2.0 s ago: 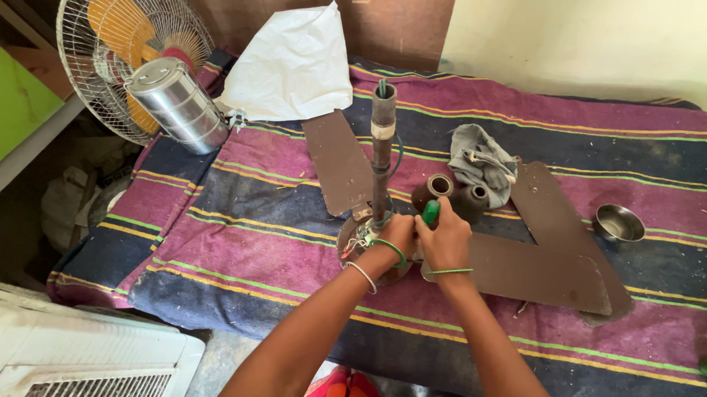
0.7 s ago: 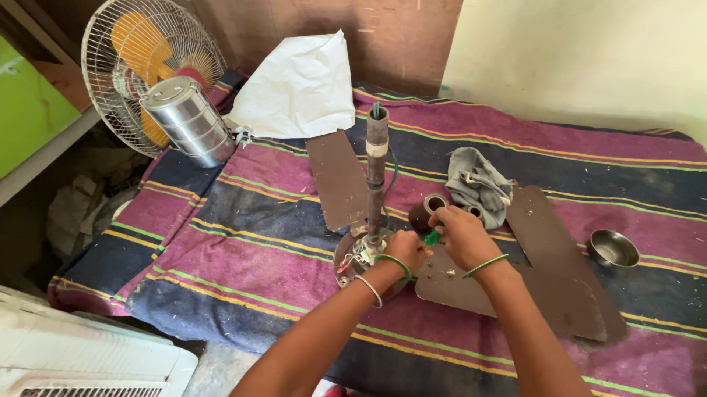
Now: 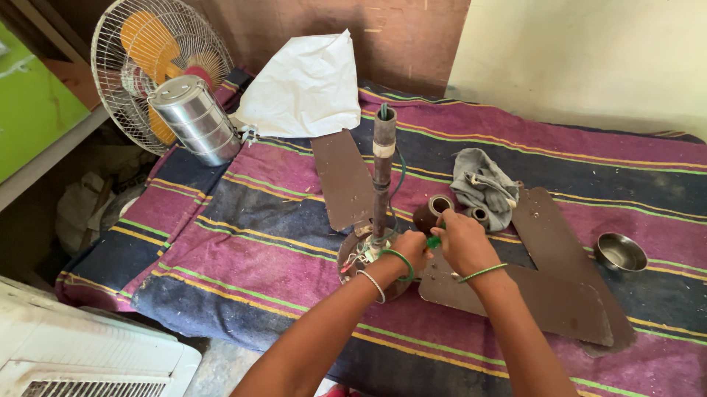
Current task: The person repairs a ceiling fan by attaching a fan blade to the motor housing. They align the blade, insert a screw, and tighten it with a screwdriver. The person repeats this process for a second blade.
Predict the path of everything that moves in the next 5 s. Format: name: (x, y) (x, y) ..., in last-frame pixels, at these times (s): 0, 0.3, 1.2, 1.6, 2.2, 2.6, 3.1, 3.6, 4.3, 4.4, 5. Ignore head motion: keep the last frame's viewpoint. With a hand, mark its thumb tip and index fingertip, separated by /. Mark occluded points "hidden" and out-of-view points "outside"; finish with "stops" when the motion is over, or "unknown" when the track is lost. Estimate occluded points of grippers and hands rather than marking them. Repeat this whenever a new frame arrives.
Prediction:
right hand: (434, 229)/(443, 225) (426, 233)/(444, 231) (414, 233)/(437, 234) (423, 236)/(426, 227) (425, 234)/(440, 229) (424, 233)/(442, 230) (421, 234)/(441, 235) (434, 241)/(426, 229) (428, 237)/(441, 230) (428, 237)/(442, 232) (421, 236)/(439, 236)

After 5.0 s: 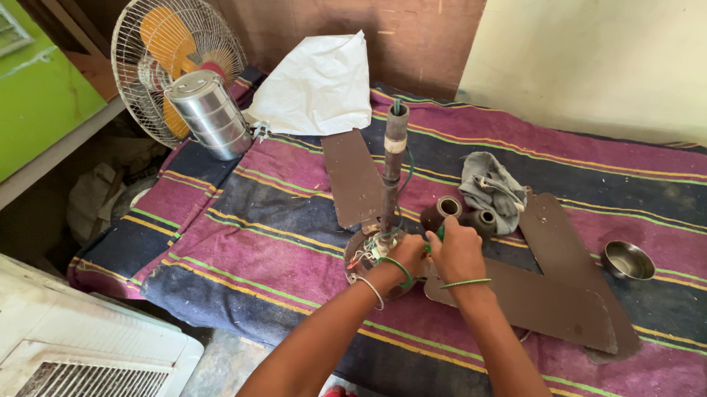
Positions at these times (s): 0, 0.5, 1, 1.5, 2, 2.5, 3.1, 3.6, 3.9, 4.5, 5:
green-handled screwdriver: (437, 235) (437, 235) (427, 249) (433, 249) (431, 247) (431, 247) (428, 235) (430, 246) (428, 245) (423, 243) (433, 242)
right hand: (427, 233)/(445, 234) (424, 234)/(446, 233) (428, 245)/(433, 237) (434, 245)/(439, 237) (430, 239)/(436, 234) (430, 239)/(437, 234) (425, 234)/(436, 233) (431, 230)/(444, 229) (433, 230)/(451, 228) (427, 235)/(424, 225) (432, 233)/(441, 228)

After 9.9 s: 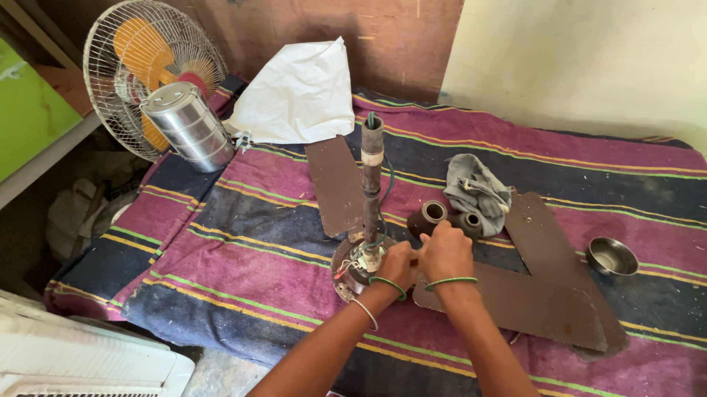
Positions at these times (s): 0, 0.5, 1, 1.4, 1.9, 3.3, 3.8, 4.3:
left hand: (419, 261)/(419, 258) (425, 268)/(418, 263) (424, 267)/(423, 265) (421, 267)/(423, 266) (413, 262)/(411, 255) (419, 275)/(410, 268) stops
right hand: (421, 235)/(439, 239) (430, 248)/(438, 239) (433, 245)/(439, 245) (434, 252)/(440, 248) (417, 252)/(416, 247) (414, 256)/(427, 251) (412, 254)/(424, 250) (421, 254)/(426, 243)

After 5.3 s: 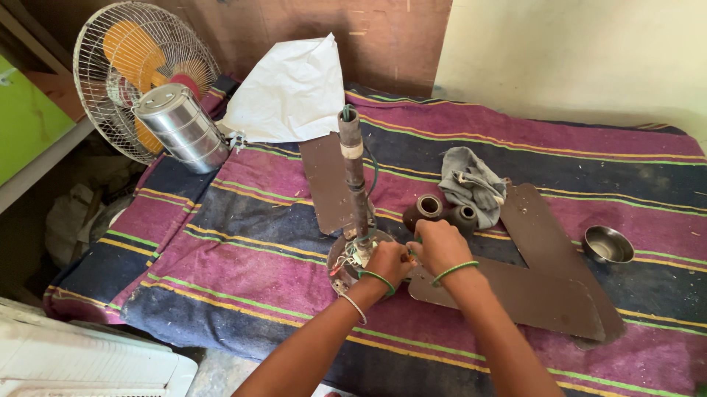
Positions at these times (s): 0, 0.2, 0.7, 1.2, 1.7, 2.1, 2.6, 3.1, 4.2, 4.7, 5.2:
green-handled screwdriver: (412, 253) (413, 247) (417, 246) (420, 250) (431, 236) (421, 231) (422, 230) (422, 230) stops
left hand: (415, 263)/(407, 260) (413, 263)/(406, 259) (411, 262)/(407, 261) (412, 269)/(409, 263) (419, 256)/(415, 249) (416, 248)/(412, 242) (416, 250)/(412, 243) (416, 249)/(412, 244) (416, 248)/(411, 241) (412, 243)/(411, 239) (419, 253)/(412, 244)
right hand: (411, 246)/(422, 238) (407, 238)/(422, 239) (413, 230)/(429, 243) (419, 235)/(439, 243) (422, 230)/(436, 231) (413, 223)/(425, 220) (413, 225)/(426, 222) (414, 226)/(428, 223) (424, 226)/(418, 216) (412, 229)/(423, 220) (427, 222)/(434, 216)

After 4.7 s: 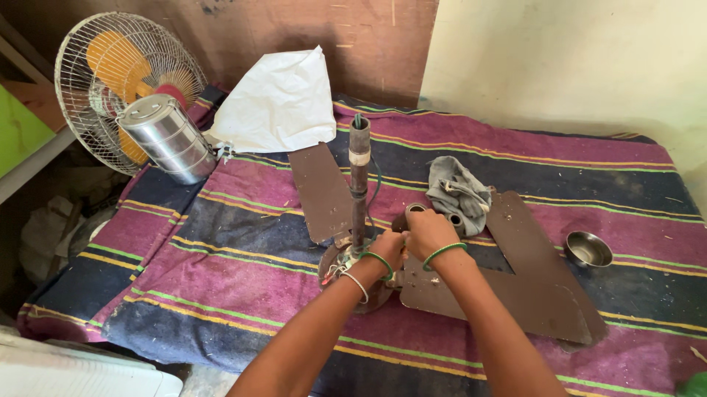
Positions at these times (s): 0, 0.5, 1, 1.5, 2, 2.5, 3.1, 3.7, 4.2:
right hand: (404, 236)/(414, 227) (418, 229)/(425, 223) (396, 229)/(408, 224) (395, 239)/(403, 227) (400, 239)/(406, 237) (407, 235)/(413, 231) (399, 230)/(408, 224) (402, 243)/(401, 234) (401, 237)/(408, 230)

